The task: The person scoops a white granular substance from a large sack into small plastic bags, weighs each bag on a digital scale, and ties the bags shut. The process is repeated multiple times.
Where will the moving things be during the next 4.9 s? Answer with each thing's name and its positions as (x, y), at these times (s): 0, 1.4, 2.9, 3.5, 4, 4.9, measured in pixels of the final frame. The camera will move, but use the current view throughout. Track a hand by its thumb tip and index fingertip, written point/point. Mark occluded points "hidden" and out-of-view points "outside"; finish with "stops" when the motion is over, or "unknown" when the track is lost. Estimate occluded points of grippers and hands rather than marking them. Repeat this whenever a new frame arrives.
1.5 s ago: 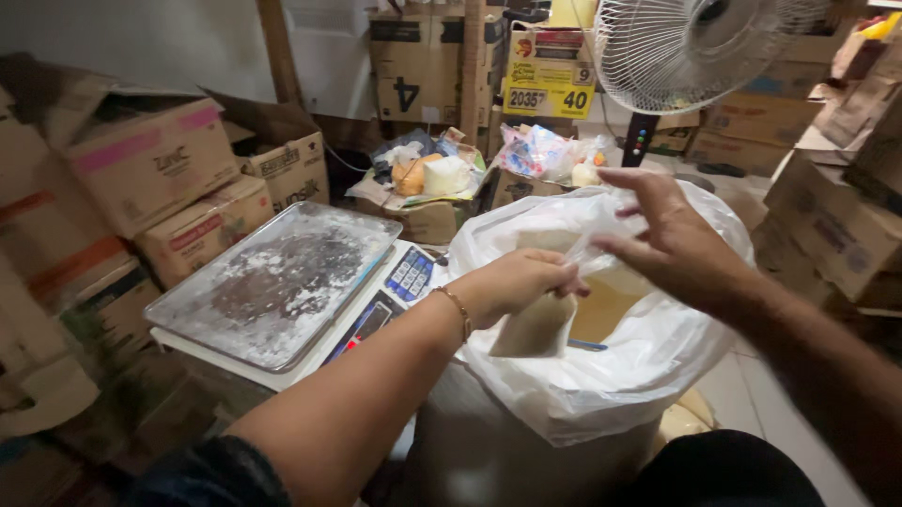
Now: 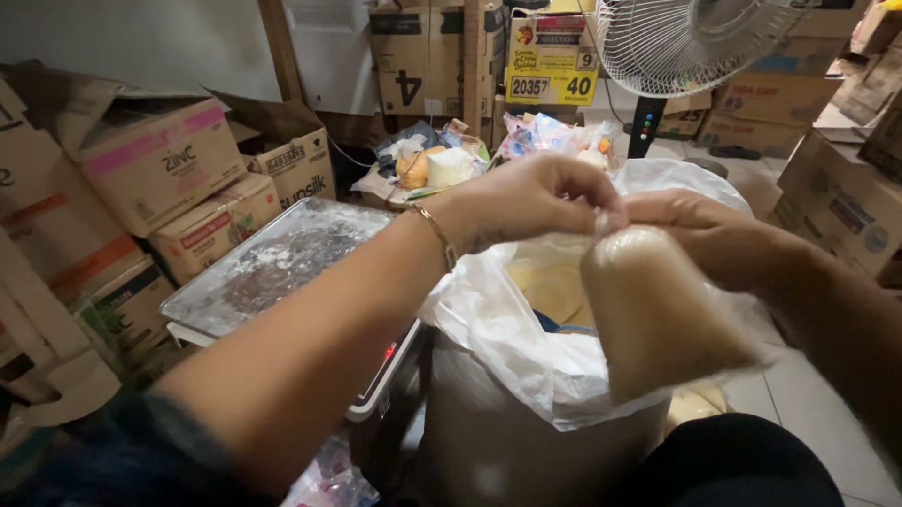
filled small plastic bag: (660, 310) (579, 347) (574, 343) (577, 340) (585, 352) (842, 264)
left hand: (609, 229)/(626, 223) (582, 298)/(584, 297) (574, 296)/(562, 283) (576, 305)/(589, 323) (577, 315)/(591, 320) (681, 268)/(672, 240)
right hand: (626, 241)/(593, 242) (591, 300)/(594, 293) (581, 303)/(585, 305) (591, 291)/(601, 294) (584, 299)/(583, 319) (866, 249)/(815, 249)

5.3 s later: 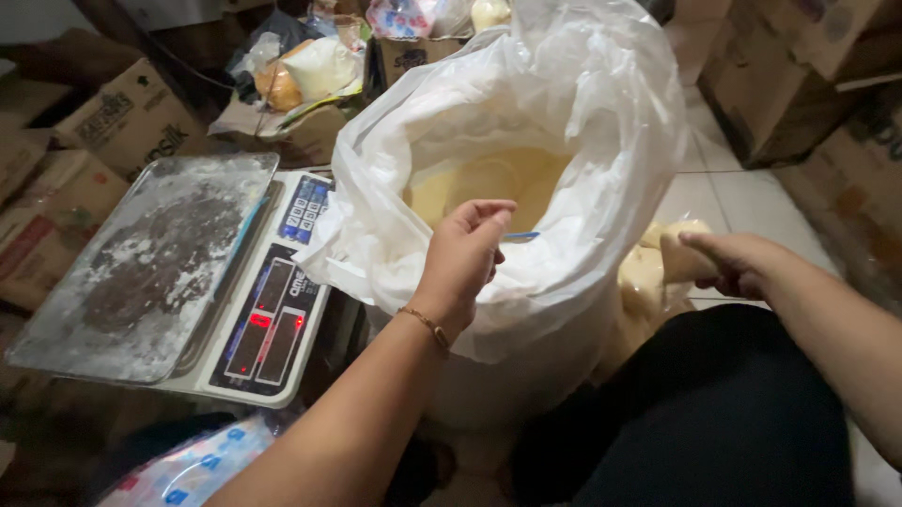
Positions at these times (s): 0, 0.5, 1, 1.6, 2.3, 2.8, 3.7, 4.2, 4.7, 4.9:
filled small plastic bag: (686, 253) (665, 256) hidden hidden hidden hidden hidden hidden hidden hidden
printed pack of plastic bags: (190, 465) (190, 465) (190, 465) (190, 465) (190, 465) outside outside outside outside outside
left hand: (503, 218)/(511, 212) (504, 222)/(501, 209) (370, 198)/(393, 184) (75, 281)/(220, 215) (89, 359)/(75, 310) (117, 445)/(123, 419) (135, 487)/(137, 496) outside/(132, 503) outside outside
right hand: (683, 232)/(686, 258) (676, 259)/(682, 264) outside (341, 191)/(341, 185) (334, 339)/(330, 336) (304, 453)/(314, 450) (252, 476)/(255, 454) (255, 466)/(253, 466) (280, 395)/(292, 399) (292, 405)/(297, 400)

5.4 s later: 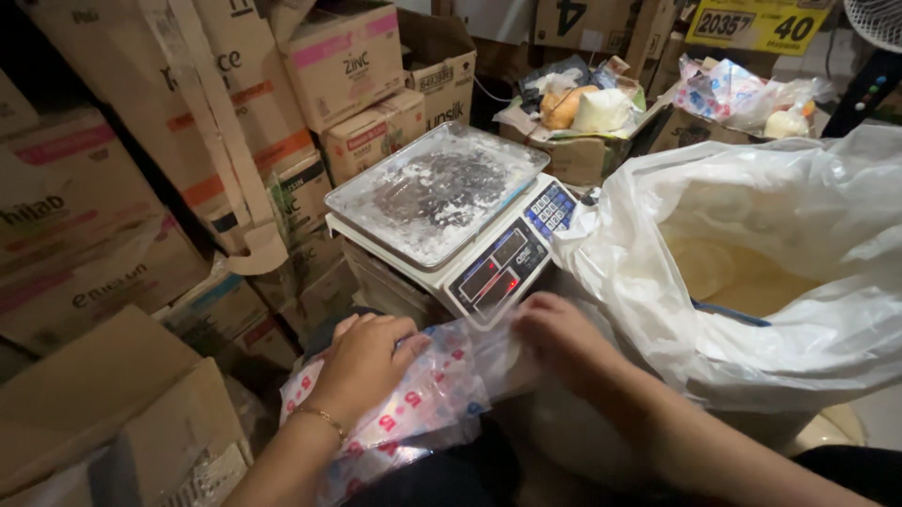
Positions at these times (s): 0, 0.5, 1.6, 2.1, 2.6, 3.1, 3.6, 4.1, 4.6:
small clear plastic bag with granules: (500, 359) (632, 254) (293, 154) (470, 220) (627, 255) (666, 279) (665, 288) (607, 287) (593, 263)
printed pack of plastic bags: (395, 401) (342, 365) stops
empty clear plastic bag: hidden hidden (438, 382) (479, 417) (472, 426) stops
left hand: (425, 342)/(410, 346) (465, 308)/(462, 297) (219, 57)/(241, 80) (504, 166)/(491, 175) (672, 181)/(648, 182) (731, 201)/(702, 220) (692, 200)/(662, 211) (627, 222)/(631, 199) (575, 230)/(607, 228)
right hand: (519, 321)/(515, 324) (662, 211)/(654, 207) (460, 365)/(456, 363) (517, 349)/(527, 334) (698, 203)/(698, 205) (706, 232)/(719, 248) (721, 227)/(732, 222) (666, 274)/(630, 254) (725, 281)/(728, 279)

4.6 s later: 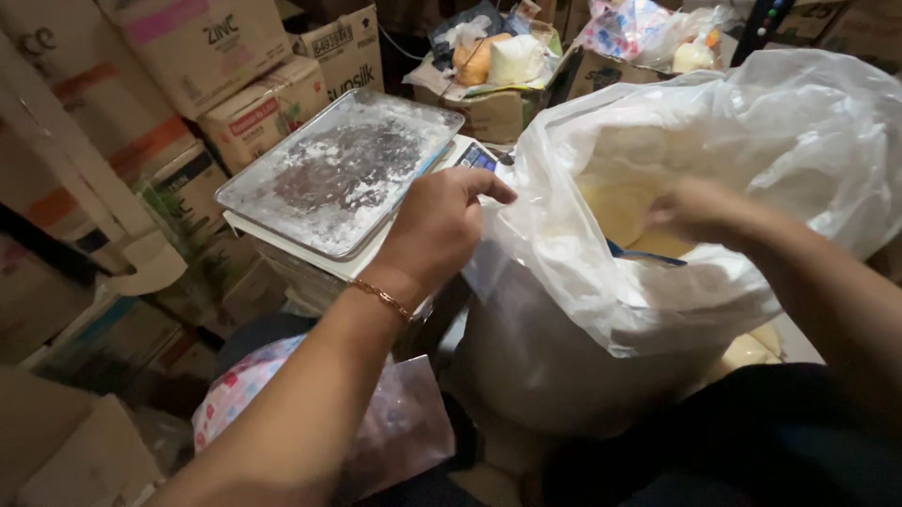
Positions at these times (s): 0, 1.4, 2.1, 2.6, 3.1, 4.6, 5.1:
small clear plastic bag with granules: (496, 239) (485, 165) (478, 158) (593, 102) (627, 210) (611, 200) (604, 194)
clear plastic scoop container: hidden (668, 200) (645, 192) (625, 185) (744, 134) (712, 115) hidden
left hand: (470, 206)/(505, 198) (463, 169)/(475, 123) (451, 158)/(470, 124) (554, 86)/(575, 48) (627, 163)/(631, 151) (618, 151)/(629, 140) (637, 138)/(635, 142)
right hand: (642, 229)/(645, 225) (637, 229)/(686, 190) (587, 196)/(584, 201) (646, 199)/(643, 198) (786, 160)/(825, 105) (731, 159)/(754, 70) (671, 167)/(629, 158)

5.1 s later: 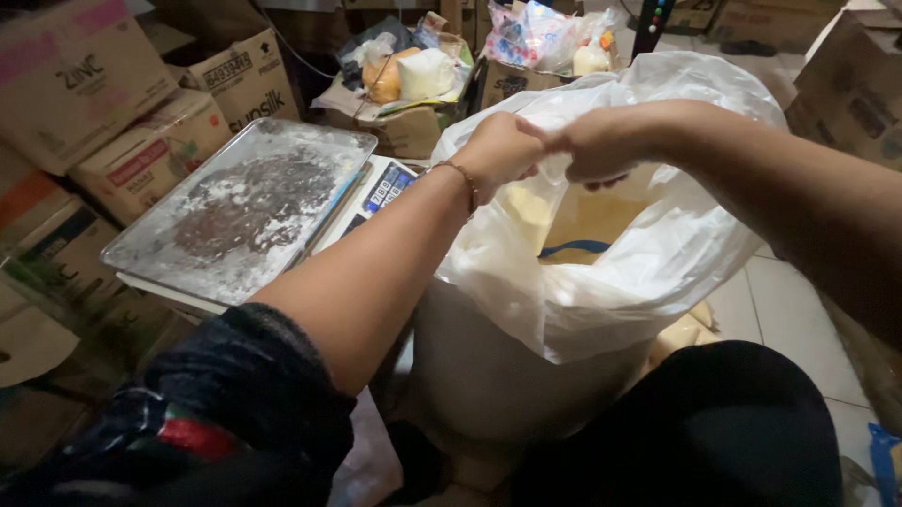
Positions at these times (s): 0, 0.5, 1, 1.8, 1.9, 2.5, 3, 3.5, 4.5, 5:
small clear plastic bag with granules: (528, 204) (542, 202) (488, 195) (471, 173) (482, 180) (534, 207) (534, 211) (532, 203) (640, 108) (652, 135)
clear plastic scoop container: hidden hidden hidden hidden (557, 210) (655, 117) (620, 99) (638, 118) hidden hidden
left hand: (552, 147)/(551, 150) (541, 119)/(551, 119) (473, 184)/(498, 153) (480, 166)/(500, 138) (496, 156)/(513, 136) (529, 159)/(547, 140) (525, 162)/(550, 141) (529, 140)/(547, 131) (556, 155)/(566, 180) (583, 175)/(599, 186)
right hand: (585, 173)/(547, 167) (597, 144)/(598, 148) (566, 217)/(584, 202) (533, 201)/(530, 206) (547, 197)/(541, 205) (703, 130)/(723, 83) (654, 94)/(676, 10) (656, 130)/(668, 53) (642, 9)/(671, 46) (649, 27)/(678, 67)

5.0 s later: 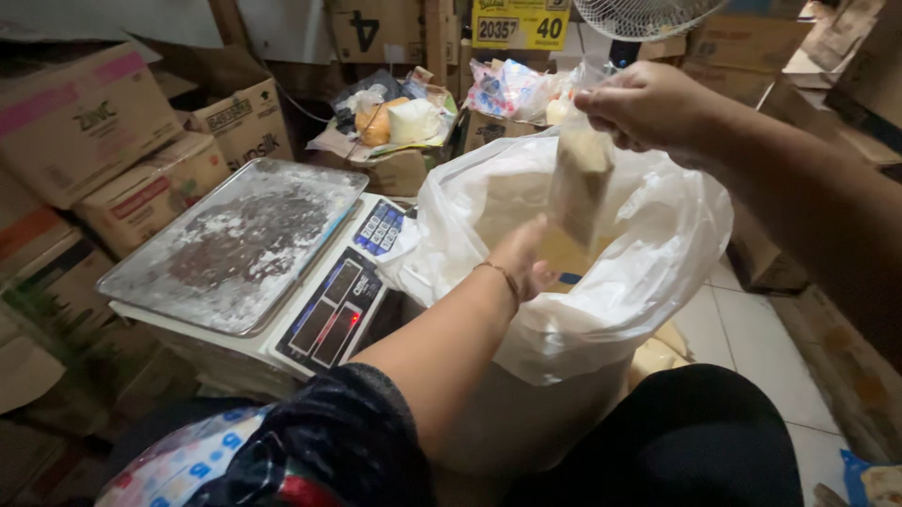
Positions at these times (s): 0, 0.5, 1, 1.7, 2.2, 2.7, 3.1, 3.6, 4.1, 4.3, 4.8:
small clear plastic bag with granules: (581, 180) (482, 184) (155, 204) (170, 246) (229, 243) (209, 260) stops
blue plastic spoon: (568, 279) (568, 279) (568, 279) (568, 279) (568, 279) (568, 279) (568, 279) (568, 279) (520, 265) (532, 226) (313, 202)
left hand: (541, 216)/(556, 226) (459, 181)/(466, 180) (181, 190)/(233, 181) (209, 280)/(186, 242) (266, 264)/(217, 207) (475, 186)/(518, 191) (512, 261)/(526, 260) (445, 310)/(467, 296) (446, 310)/(467, 298) (431, 295)/(445, 283) (205, 263)/(201, 246)
right hand: (583, 92)/(608, 125) (495, 102)/(521, 134) (223, 103)/(244, 134) (238, 204)/(240, 232) (336, 197)/(336, 215) (471, 234)/(451, 211) (553, 234)/(559, 228) (547, 279)/(546, 276) (546, 250)/(543, 255) (574, 194)/(580, 194) (379, 183)/(376, 180)

